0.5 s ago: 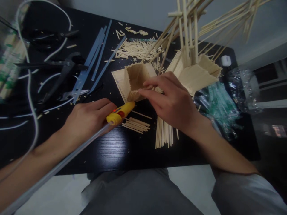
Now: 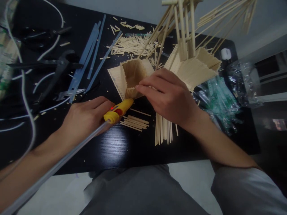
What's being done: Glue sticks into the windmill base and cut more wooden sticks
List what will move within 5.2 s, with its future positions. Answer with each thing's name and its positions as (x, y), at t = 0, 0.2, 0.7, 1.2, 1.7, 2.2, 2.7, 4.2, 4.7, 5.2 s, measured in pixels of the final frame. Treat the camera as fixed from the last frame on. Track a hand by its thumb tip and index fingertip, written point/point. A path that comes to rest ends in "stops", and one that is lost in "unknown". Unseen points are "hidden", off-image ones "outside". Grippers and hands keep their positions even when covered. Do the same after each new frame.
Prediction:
short wooden stick: (141, 112) (141, 112) (141, 112) (141, 112) (141, 112) (141, 112) (141, 112) (141, 111) (151, 102) (139, 92)
right hand: (146, 92)/(135, 95) (145, 92)/(135, 95) (145, 89)/(135, 93) (146, 89)/(134, 92) (147, 88)/(134, 91) (147, 88)/(135, 91) (147, 87)/(137, 91) (147, 112)/(140, 111) (154, 103)/(146, 102) (145, 90)/(145, 92)

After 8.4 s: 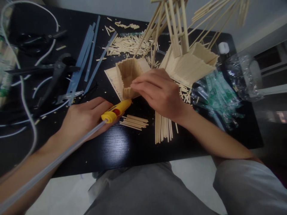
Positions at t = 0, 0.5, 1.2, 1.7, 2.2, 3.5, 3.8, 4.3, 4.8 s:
left hand: (116, 116)/(111, 110) (115, 115)/(109, 111) (111, 111)/(107, 112) (113, 113)/(106, 116) (116, 116)/(110, 114) (115, 113)/(112, 106) (116, 114)/(111, 109) (116, 113)/(111, 111) (116, 112)/(108, 112)
right hand: (139, 88)/(129, 90) (140, 87)/(129, 90) (143, 85)/(130, 91) (143, 87)/(129, 90) (142, 87)/(131, 90) (145, 87)/(130, 90) (146, 86)/(131, 90) (140, 88)/(131, 90) (141, 88)/(131, 90)

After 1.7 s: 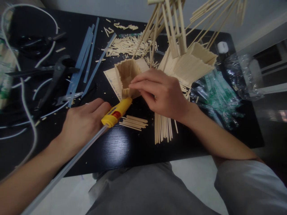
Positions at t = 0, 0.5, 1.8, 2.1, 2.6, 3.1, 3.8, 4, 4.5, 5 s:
yellow hot glue gun: (117, 113) (118, 113) (112, 110) (116, 111) (114, 110) (112, 108) (111, 107) stops
left hand: (113, 114)/(106, 117) (115, 117)/(109, 114) (115, 113)/(111, 106) (116, 115)/(111, 110) (116, 114)/(110, 112) (115, 112)/(107, 113) (115, 112)/(105, 113) stops

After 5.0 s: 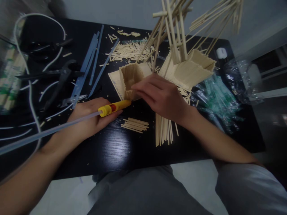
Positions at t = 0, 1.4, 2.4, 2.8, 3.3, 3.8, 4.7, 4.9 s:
short wooden stick: hidden (136, 118) (135, 95) (132, 99) (132, 98) (133, 93) stops
right hand: (142, 91)/(131, 91) (140, 119)/(134, 119) (141, 93)/(139, 95) (137, 96)/(136, 98) (138, 94)/(134, 97) (142, 93)/(133, 93) stops

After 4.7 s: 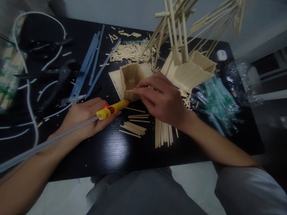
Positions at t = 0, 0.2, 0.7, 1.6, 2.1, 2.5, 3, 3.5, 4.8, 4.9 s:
left hand: (115, 113)/(105, 116) (116, 113)/(105, 116) (116, 113)/(104, 117) (114, 114)/(108, 114) (117, 116)/(111, 111) (116, 115)/(110, 112) (112, 115)/(108, 114) (116, 116)/(107, 113) stops

